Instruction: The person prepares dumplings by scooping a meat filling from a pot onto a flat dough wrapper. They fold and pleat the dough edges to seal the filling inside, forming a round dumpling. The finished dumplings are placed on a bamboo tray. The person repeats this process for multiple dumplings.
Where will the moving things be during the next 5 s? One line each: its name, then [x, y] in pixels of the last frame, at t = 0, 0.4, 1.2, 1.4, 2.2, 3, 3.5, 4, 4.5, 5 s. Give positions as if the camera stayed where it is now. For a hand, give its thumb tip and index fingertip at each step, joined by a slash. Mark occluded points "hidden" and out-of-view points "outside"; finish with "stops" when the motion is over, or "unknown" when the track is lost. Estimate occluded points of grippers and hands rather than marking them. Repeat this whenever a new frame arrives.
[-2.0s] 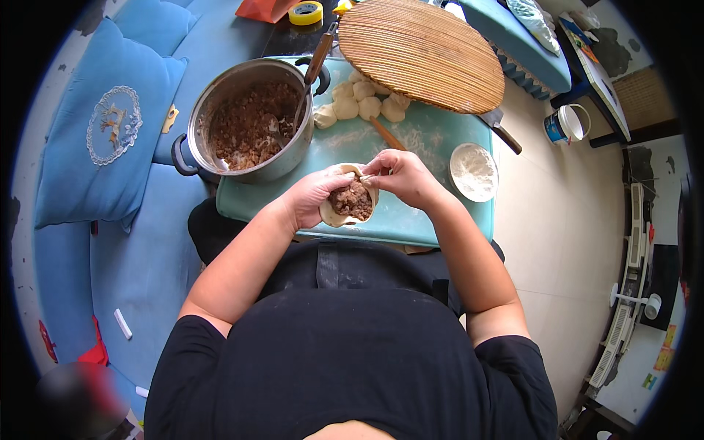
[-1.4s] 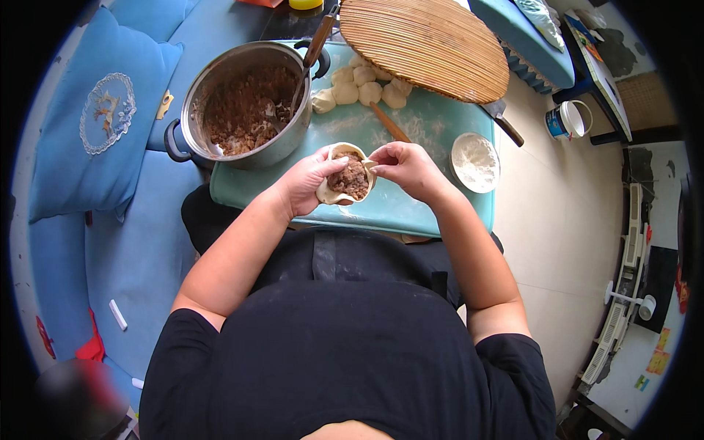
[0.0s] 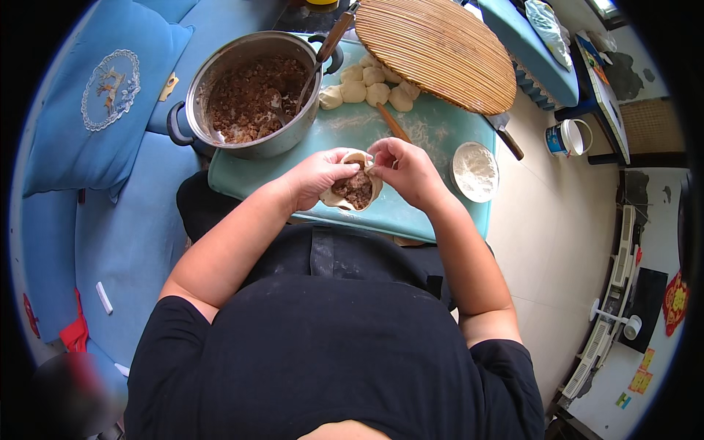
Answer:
meat-filled pleated dumpling: [353, 183] [356, 177] [352, 168] [355, 164] [352, 172] [353, 177] [351, 184] [350, 182] [352, 189] [356, 166]
left hand: [360, 168]/[369, 163] [356, 158]/[367, 162] [356, 158]/[360, 142] [356, 180]/[363, 139] [356, 161]/[357, 145] [354, 151]/[363, 152] [358, 154]/[367, 159] [356, 160]/[365, 160] [359, 168]/[370, 168] [352, 153]/[360, 151]

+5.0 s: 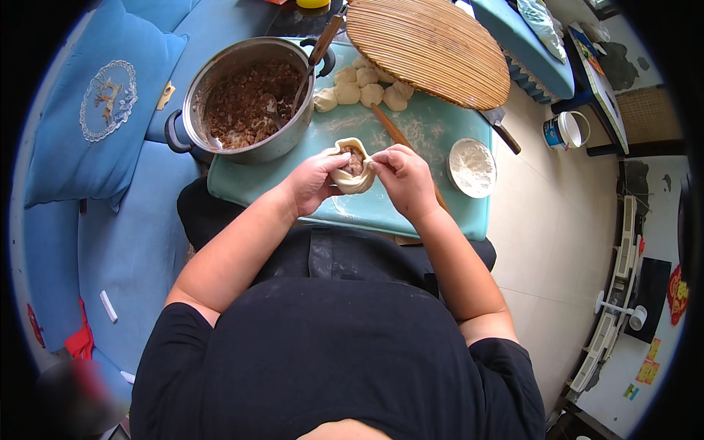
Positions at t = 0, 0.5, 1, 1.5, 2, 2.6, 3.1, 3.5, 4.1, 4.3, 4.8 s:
meat-filled pleated dumpling: [352, 166] [350, 173] [348, 180] [351, 177] [351, 181] [351, 187] [351, 182] [352, 192] [349, 175] stops
left hand: [347, 154]/[355, 152] [355, 164]/[361, 154] [355, 165]/[364, 158] [355, 166]/[360, 156] [357, 166]/[363, 160] [356, 168]/[366, 167] [353, 164]/[365, 158] [355, 173]/[371, 164] [331, 139]/[362, 156] [335, 139]/[366, 159] [337, 140]/[365, 161]
right hand: [373, 167]/[375, 164] [370, 175]/[371, 164] [370, 173]/[369, 166] [371, 174]/[371, 158] [371, 174]/[375, 167] [370, 178]/[370, 168] [370, 175]/[372, 169] [370, 189]/[365, 170] [369, 174]/[374, 171] stops

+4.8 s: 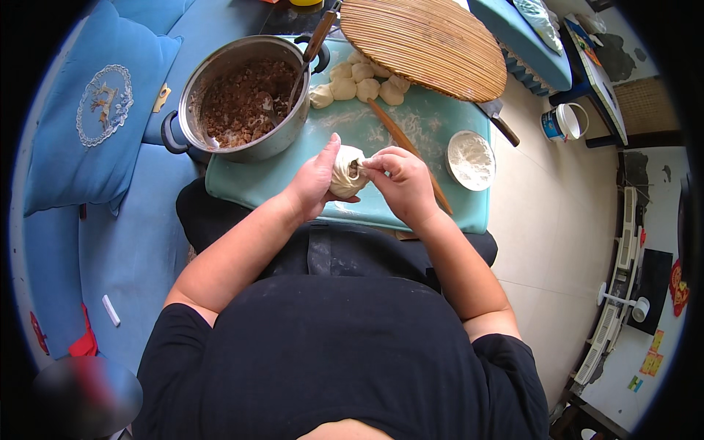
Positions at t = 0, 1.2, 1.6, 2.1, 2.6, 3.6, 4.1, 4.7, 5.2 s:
meat-filled pleated dumpling: [348, 172] [344, 171] [343, 185] [340, 172] [341, 184] [344, 185] [343, 180] [342, 174] [315, 157]
left hand: [332, 135]/[362, 156] [328, 132]/[357, 149] [338, 140]/[362, 164] [323, 131]/[359, 161] [330, 139]/[364, 171] [328, 136]/[369, 168] [324, 135]/[368, 163] [316, 131]/[365, 154] [285, 128]/[333, 138]
right hand: [368, 172]/[367, 166] [365, 169]/[365, 165] [360, 179]/[359, 172] [365, 171]/[364, 168] [361, 179]/[361, 172] [362, 182]/[359, 174] [361, 179]/[362, 174] [374, 153]/[373, 150] [306, 73]/[319, 85]

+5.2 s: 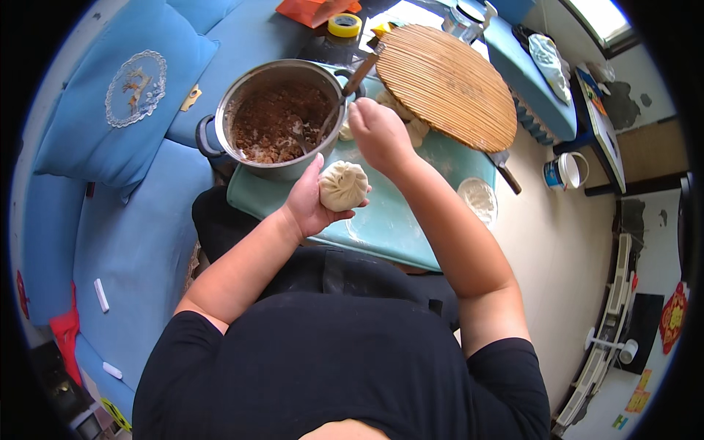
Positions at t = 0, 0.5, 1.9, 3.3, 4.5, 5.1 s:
meat-filled pleated dumpling: [343, 186] [283, 153] [317, 183] [330, 188] [363, 175] [339, 165]
left hand: [319, 155]/[361, 171] [254, 135]/[295, 132] [294, 137]/[340, 146] [308, 142]/[357, 159] [359, 149]/[364, 142] [328, 141]/[349, 140]
right hand: [350, 108]/[358, 121] [300, 104]/[302, 106] [321, 193]/[309, 183] [344, 179]/[328, 154] [379, 149]/[358, 146] [348, 159]/[345, 144]

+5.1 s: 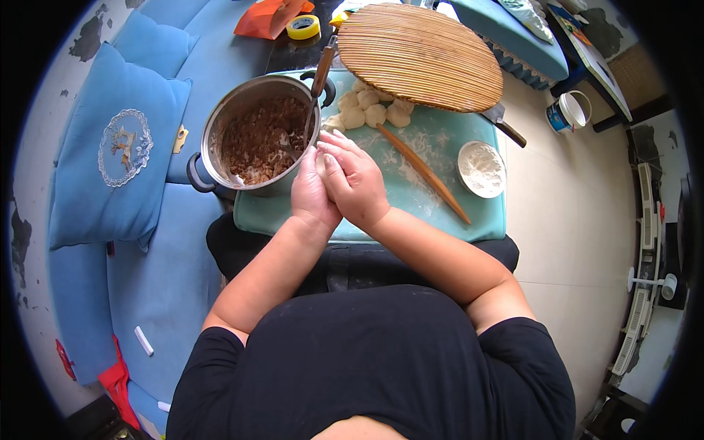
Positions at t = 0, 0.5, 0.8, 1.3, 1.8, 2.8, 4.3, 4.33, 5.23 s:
meat-filled pleated dumpling: [322, 167] [347, 171] [350, 172] [354, 178] [357, 173] [354, 168] [450, 170] [454, 172] hidden
round bamboo tray: [419, 57] [419, 57] [419, 57] [419, 57] [419, 57] [419, 57] [419, 57] [419, 57] [412, 3]
left hand: [308, 147]/[328, 140] [314, 148]/[332, 142] [324, 148]/[342, 145] [339, 153]/[354, 154] [335, 149]/[352, 143] [321, 147]/[343, 139] [406, 125]/[404, 134] [401, 117]/[397, 125] outside
right hand: [327, 160]/[321, 146] [371, 134]/[351, 139] [365, 138]/[349, 138] [354, 143]/[344, 137] [372, 141]/[353, 142] [371, 141]/[355, 140] [454, 164]/[442, 151] [462, 163]/[447, 154] [435, 48]/[433, 49]

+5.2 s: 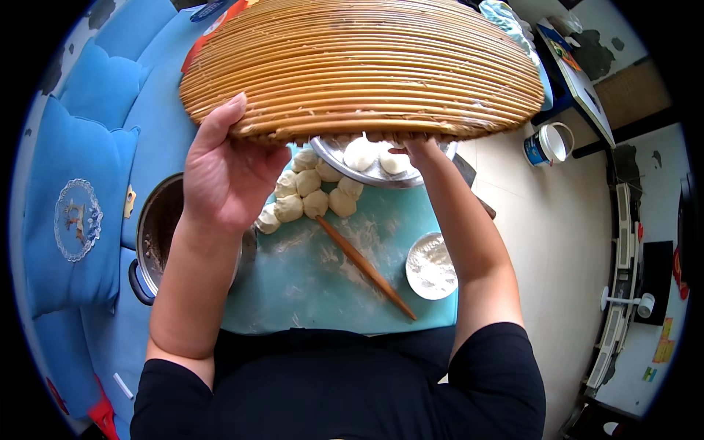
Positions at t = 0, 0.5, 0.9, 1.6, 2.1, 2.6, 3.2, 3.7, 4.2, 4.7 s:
round bamboo tray: [361, 64] [303, 73] [314, 84] [308, 79] [305, 76] [306, 83] [315, 85] [308, 87] [293, 88] [286, 86]
left hand: [232, 98]/[259, 85] [153, 129]/[187, 95] [157, 150]/[192, 116] unknown
right hand: [394, 112]/[394, 109] [346, 128]/[349, 110] [344, 153]/[350, 156] [398, 126]/[405, 128] [357, 117]/[364, 116] [354, 133]/[343, 125] [369, 152]/[379, 159] [404, 135]/[407, 136] [404, 128]/[400, 113] [396, 124]/[392, 112]

